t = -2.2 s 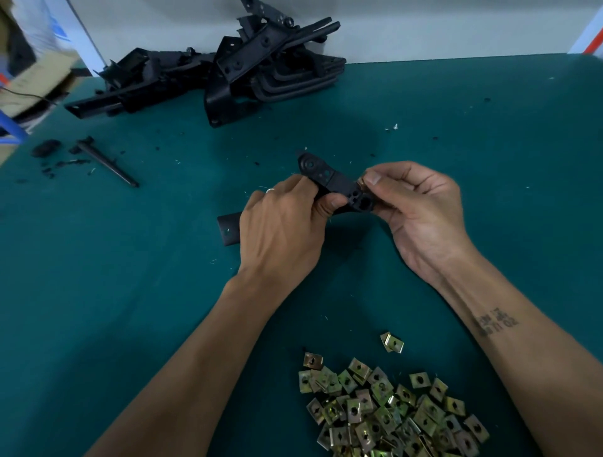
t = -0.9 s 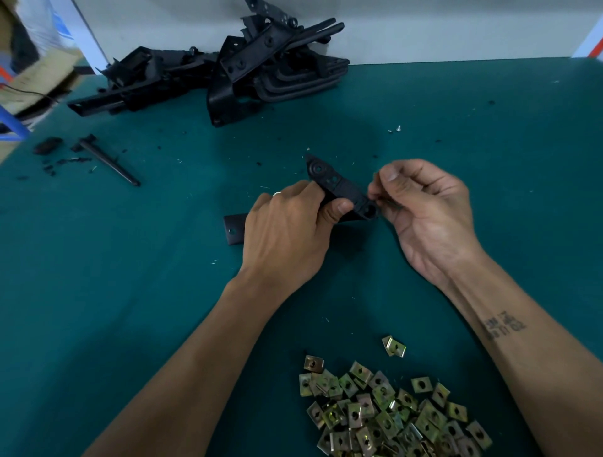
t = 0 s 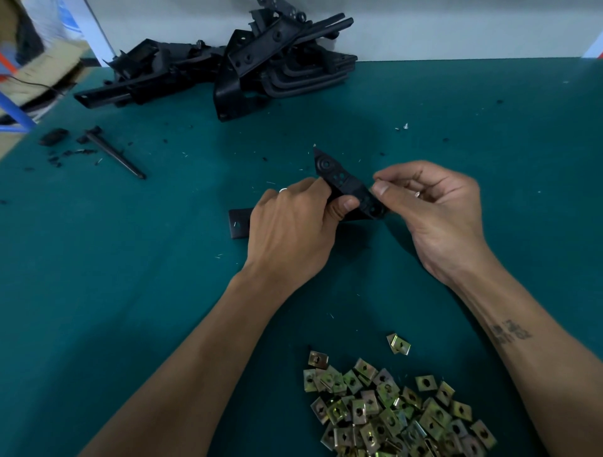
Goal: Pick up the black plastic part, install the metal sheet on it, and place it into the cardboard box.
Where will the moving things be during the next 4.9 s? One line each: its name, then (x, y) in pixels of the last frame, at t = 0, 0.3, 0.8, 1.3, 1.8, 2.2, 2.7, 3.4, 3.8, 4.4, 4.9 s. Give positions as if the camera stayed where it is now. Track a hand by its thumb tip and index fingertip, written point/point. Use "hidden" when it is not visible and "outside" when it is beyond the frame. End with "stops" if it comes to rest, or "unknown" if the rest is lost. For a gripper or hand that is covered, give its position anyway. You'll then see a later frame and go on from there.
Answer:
black plastic bracket: (337, 188) (337, 187) (336, 188) (329, 187) (334, 188) (335, 186) (334, 183) (342, 190) (346, 194) (354, 194) (352, 196)
brass-colored metal clip: (374, 187) (373, 186) (372, 189) (355, 198) (357, 194) (358, 195) (357, 193) (358, 195) (365, 202) (378, 215) (377, 217)
brass-colored metal clip: (395, 342) (395, 342) (395, 342) (395, 342) (395, 342) (403, 329) (424, 309) (448, 285) (410, 169) (362, 177) (362, 181)
brass-colored metal clip: (403, 347) (403, 347) (403, 347) (403, 347) (403, 347) (411, 333) (422, 316) (384, 329) stops
left hand: (355, 188)/(328, 201) (354, 187)/(327, 203) (354, 186)/(326, 200) (337, 184)/(322, 199) (328, 180)/(308, 212) (329, 179)/(311, 213) (328, 178)/(310, 213) (330, 179)/(311, 216) (339, 185)/(315, 218) (355, 194)/(334, 217) (351, 195)/(331, 216)
right hand: (373, 187)/(379, 178) (374, 189)/(378, 179) (373, 188)/(379, 182) (375, 199)/(359, 196) (408, 304)/(396, 282) (410, 350)/(404, 341) (437, 311)/(412, 290) (455, 299)/(448, 286) (407, 178)/(409, 169) (371, 179)/(375, 172) (367, 180)/(373, 175)

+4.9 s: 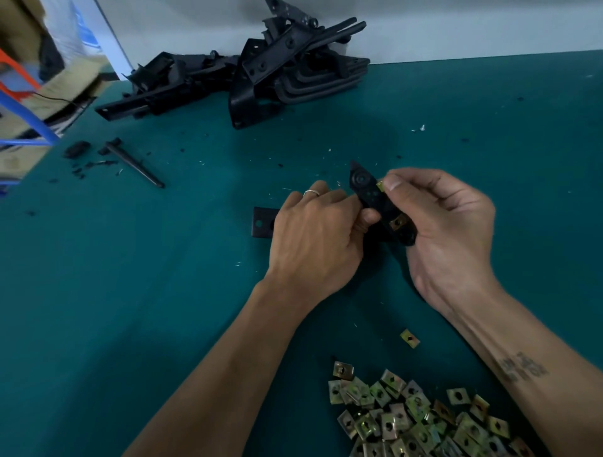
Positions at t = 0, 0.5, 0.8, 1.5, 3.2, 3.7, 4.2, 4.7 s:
black plastic bracket: (372, 201) (369, 203) (368, 203) (370, 201) outside hidden hidden hidden
right hand: (387, 184)/(394, 179) (386, 189)/(387, 189) (397, 181)/(391, 197) (389, 194)/(394, 199) outside unknown

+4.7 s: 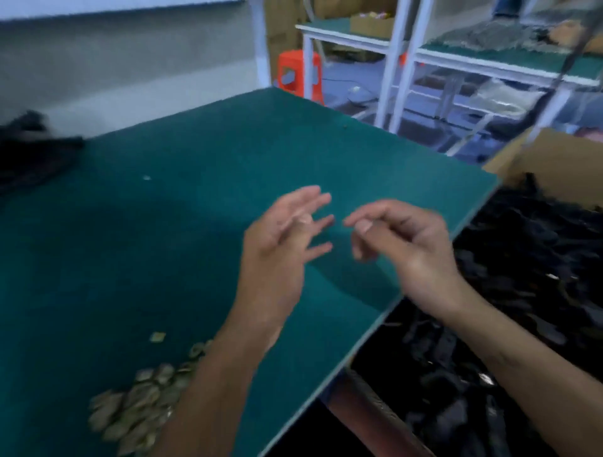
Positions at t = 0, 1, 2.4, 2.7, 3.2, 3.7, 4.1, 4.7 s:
black plastic bracket: hidden outside (65, 282) (72, 285) (73, 290) (39, 294) (40, 297) (49, 301)
brass-colored metal clip: (158, 336) (158, 336) (158, 336) (166, 349) (138, 281) (115, 225) (97, 234) (100, 243)
left hand: (306, 218)/(319, 196) (21, 255)/(20, 262) (41, 240)/(56, 237) (58, 241)/(76, 236) (67, 242)/(81, 238) (44, 240)/(25, 255) (43, 243)/(31, 256) (58, 248)/(49, 248)
right hand: (354, 223)/(344, 226) outside (129, 317)/(127, 317) (148, 353)/(150, 346) (154, 336)/(146, 334) (103, 232)/(91, 223) (88, 237)/(72, 230) (84, 240)/(84, 236)

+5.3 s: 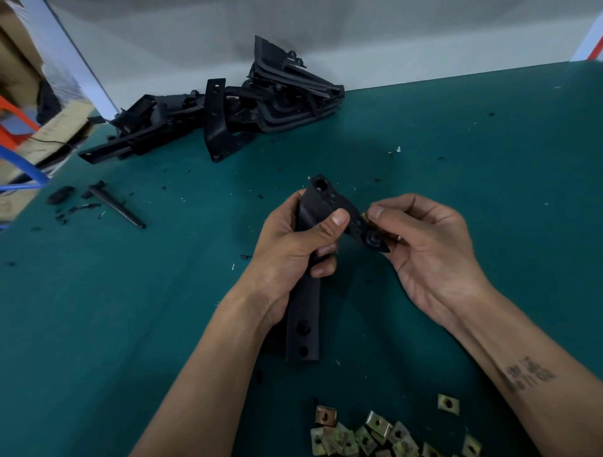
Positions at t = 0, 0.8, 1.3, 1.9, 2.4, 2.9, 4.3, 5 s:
brass-colored metal clip: (367, 218) (365, 219) (353, 221) (346, 223) (350, 220) (357, 224) (370, 237) (372, 239)
brass-colored metal clip: (449, 404) (449, 404) (449, 404) (449, 404) (449, 404) (457, 405) (355, 202) (360, 202)
left hand: (349, 215)/(331, 212) (344, 215)/(331, 216) (336, 215)/(330, 214) (332, 214)/(328, 213) (336, 211)/(322, 216) (321, 193)/(320, 215) (347, 213)/(344, 215) (347, 215)/(342, 219)
right hand: (370, 213)/(377, 212) (389, 207)/(372, 223) (387, 192)/(361, 219) (371, 211)/(350, 227) (369, 231)/(362, 234) (449, 408)/(460, 414) (361, 202)/(353, 192) (365, 198)/(359, 197)

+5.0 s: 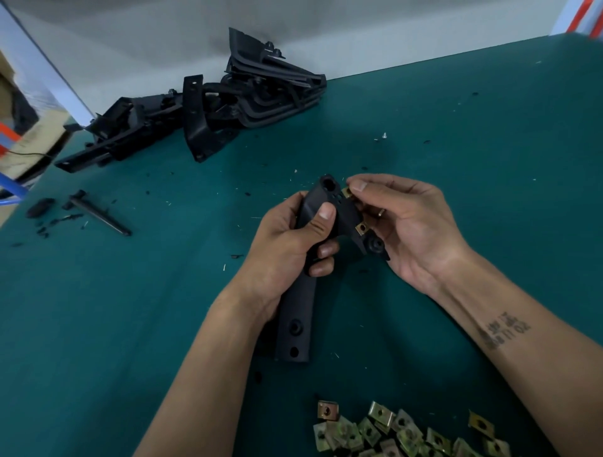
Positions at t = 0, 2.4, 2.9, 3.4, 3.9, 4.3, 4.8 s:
black plastic bracket: (270, 62) (270, 62) (270, 62) (270, 62) (262, 58) (266, 65) (259, 88)
right hand: (352, 187)/(347, 187) outside unknown

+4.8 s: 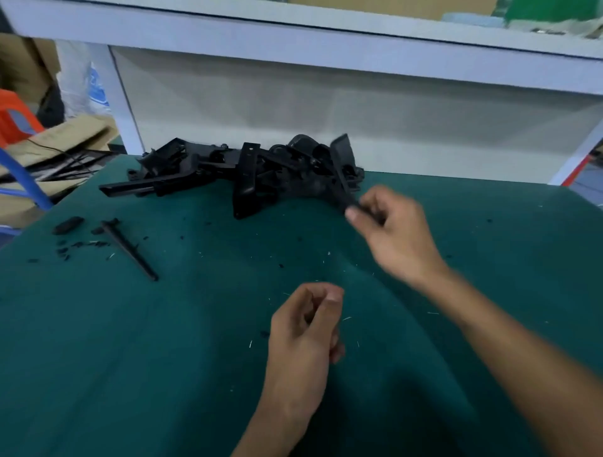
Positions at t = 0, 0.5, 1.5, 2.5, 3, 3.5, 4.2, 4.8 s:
black plastic bracket: (334, 193) outside (375, 422) (374, 391) (363, 388) (361, 391) (365, 400) (353, 386)
brass-colored metal clip: hidden hidden hidden (398, 326) (395, 321) (392, 320) (392, 325) (373, 314)
left hand: (340, 294)/(346, 302) (387, 321)/(407, 328) (374, 343)/(369, 340) (369, 321)/(358, 323) (366, 316)/(356, 314) (363, 316)/(357, 315) (369, 324)/(360, 323) (353, 311)/(350, 314)
right hand: (348, 207)/(362, 220) (380, 399)/(380, 447) (473, 413)/(462, 399) (405, 323)/(402, 322) (398, 342)/(394, 313) (387, 362)/(389, 313) (385, 380)/(389, 316) (384, 338)/(374, 311)

